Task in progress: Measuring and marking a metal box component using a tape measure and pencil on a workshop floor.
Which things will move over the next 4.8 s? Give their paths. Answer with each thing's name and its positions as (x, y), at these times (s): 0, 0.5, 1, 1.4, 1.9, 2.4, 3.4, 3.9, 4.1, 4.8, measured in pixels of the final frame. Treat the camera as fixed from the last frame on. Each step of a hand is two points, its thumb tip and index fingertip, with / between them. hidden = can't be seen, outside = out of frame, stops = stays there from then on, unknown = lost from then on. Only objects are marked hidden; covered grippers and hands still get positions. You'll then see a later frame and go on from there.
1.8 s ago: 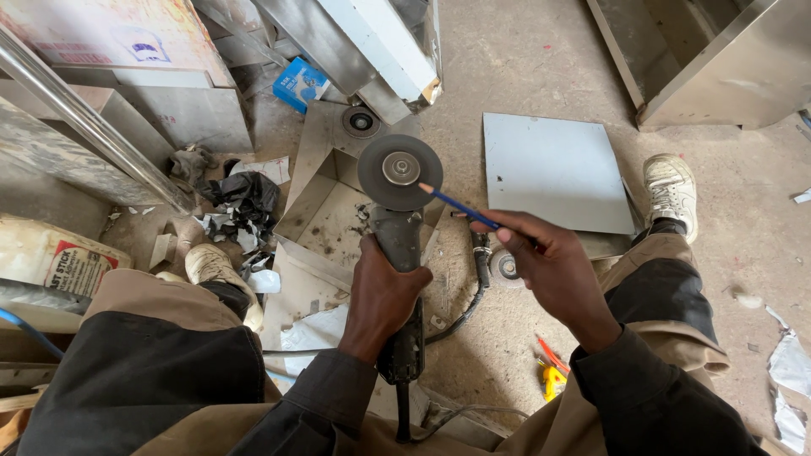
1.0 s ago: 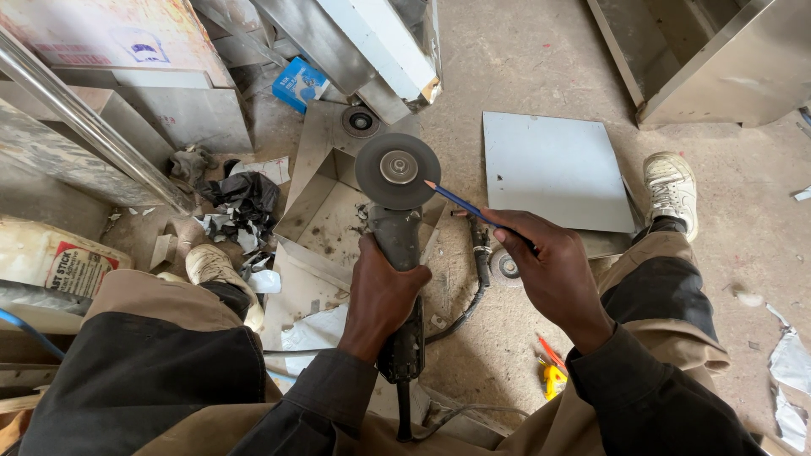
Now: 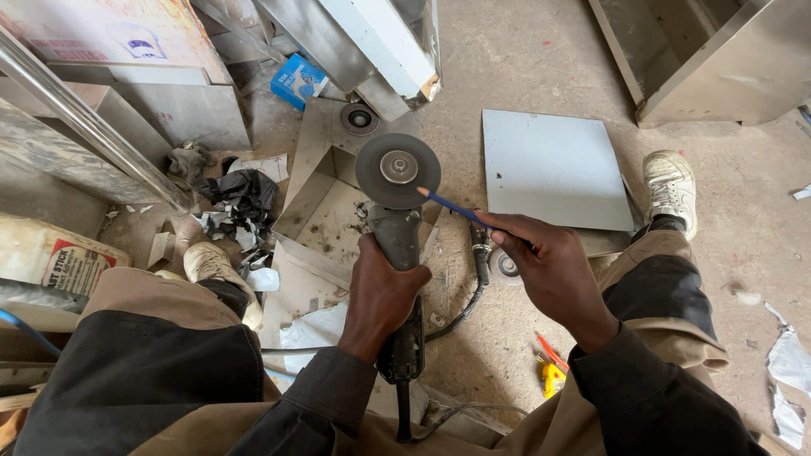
right hand: (495, 236)/(479, 218) (508, 222)/(481, 207) (493, 229)/(478, 213) (494, 232)/(475, 215) (492, 237)/(475, 219) (510, 221)/(482, 210) (495, 231)/(479, 216) (488, 235)/(474, 217) (489, 235)/(475, 219) (514, 224)/(481, 218)

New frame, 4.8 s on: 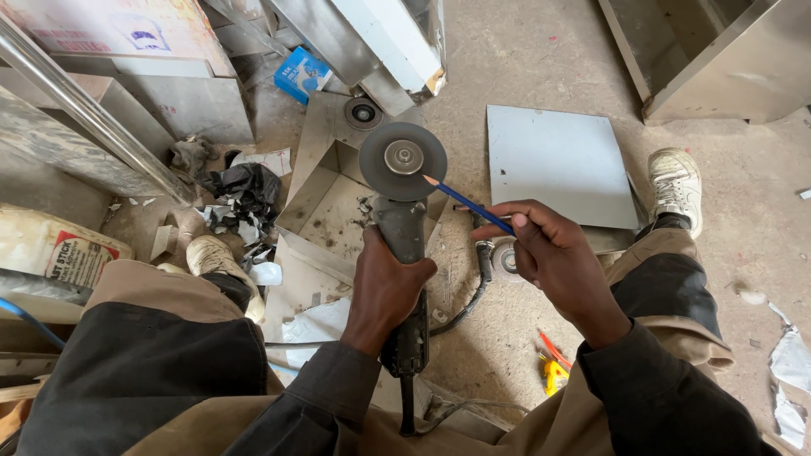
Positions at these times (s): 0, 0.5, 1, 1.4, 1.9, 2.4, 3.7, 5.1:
angle grinder: (402, 229) (404, 230) (403, 230) (403, 230) (403, 231) (406, 231) (403, 230) (388, 221)
blue pencil: (478, 209) (479, 210) (478, 211) (473, 213) (475, 216) (478, 217) (482, 213) (424, 269)
left hand: (428, 263)/(389, 232) (428, 263)/(392, 233) (429, 263)/(391, 234) (429, 262)/(391, 234) (429, 264)/(391, 233) (430, 264)/(391, 234) (429, 264)/(391, 234) (411, 231)/(403, 233)
right hand: (520, 218)/(487, 213) (508, 224)/(485, 212) (495, 235)/(483, 217) (494, 231)/(480, 214) (515, 224)/(483, 217) (513, 226)/(483, 219) (501, 232)/(484, 214) (416, 340)/(436, 301)

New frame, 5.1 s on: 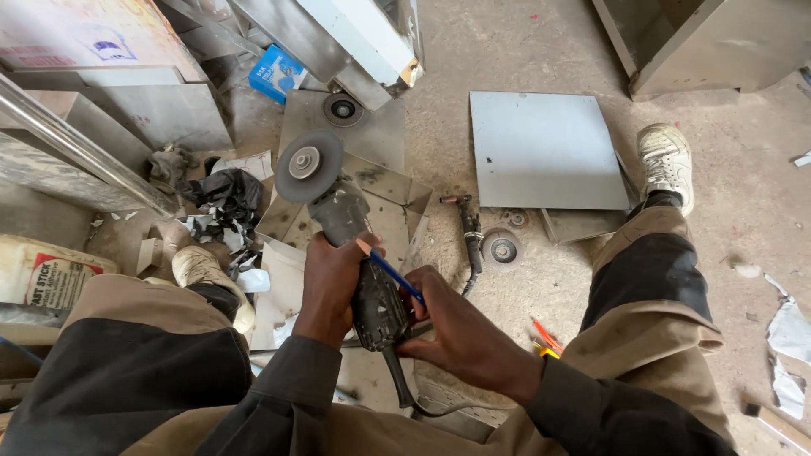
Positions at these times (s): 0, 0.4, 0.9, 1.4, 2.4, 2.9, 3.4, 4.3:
angle grinder: (347, 228) (362, 227) (467, 222) (538, 272) (535, 284) stops
blue pencil: (393, 274) (425, 254) (627, 188) (725, 204) (755, 190) (546, 167) (329, 134) (444, 224)
yellow tape measure: (549, 355) (549, 355) (549, 355) (549, 355) (489, 294) (444, 248) (291, 153) (451, 233)
left hand: (377, 235)/(371, 237) (391, 233)/(384, 234) (490, 233)/(463, 214) (547, 292)/(530, 275) unknown
right hand: (388, 348)/(406, 306) (427, 327)/(433, 286) (593, 222)/(582, 235) (714, 197)/(690, 224) (717, 205)/(698, 229) (544, 188)/(523, 195) (299, 145)/(312, 149) (443, 247)/(433, 226)

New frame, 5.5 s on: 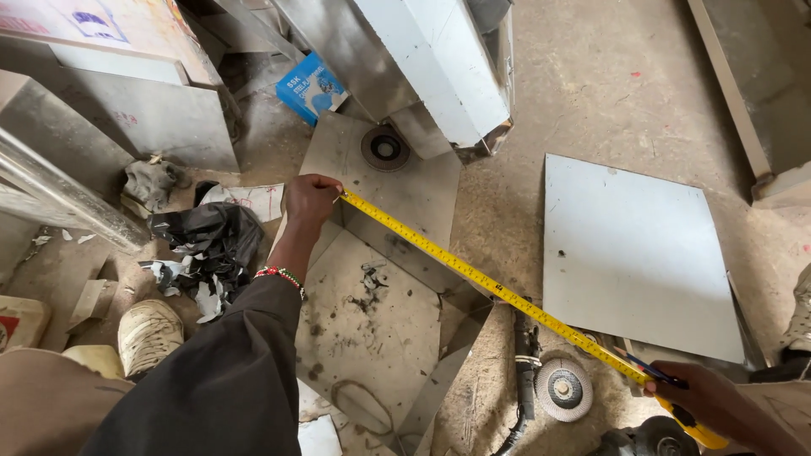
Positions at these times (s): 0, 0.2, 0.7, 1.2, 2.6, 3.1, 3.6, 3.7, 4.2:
blue pencil: (650, 369) (649, 370) (629, 370) (625, 370) (623, 370) (613, 364) (580, 331) (573, 328) (637, 294)
yellow tape measure: (694, 423) (692, 422) (674, 418) (670, 423) (665, 420) (650, 408) (591, 386) (582, 389) (519, 271)
left hand: (339, 187)/(344, 188) (332, 188)/(342, 190) (331, 194)/(341, 189) (333, 193)/(340, 188) (333, 193)/(341, 187) (341, 189)/(346, 180) (521, 281)/(530, 274) (554, 335)/(562, 329) (500, 194)/(507, 175)
right hand: (643, 382)/(645, 394) (640, 382)/(644, 392) (633, 390)/(623, 387) (627, 393)/(615, 372) (621, 389)/(615, 367) (608, 384)/(607, 376) (568, 344)/(548, 339) (562, 341)/(542, 339) (633, 284)/(581, 271)

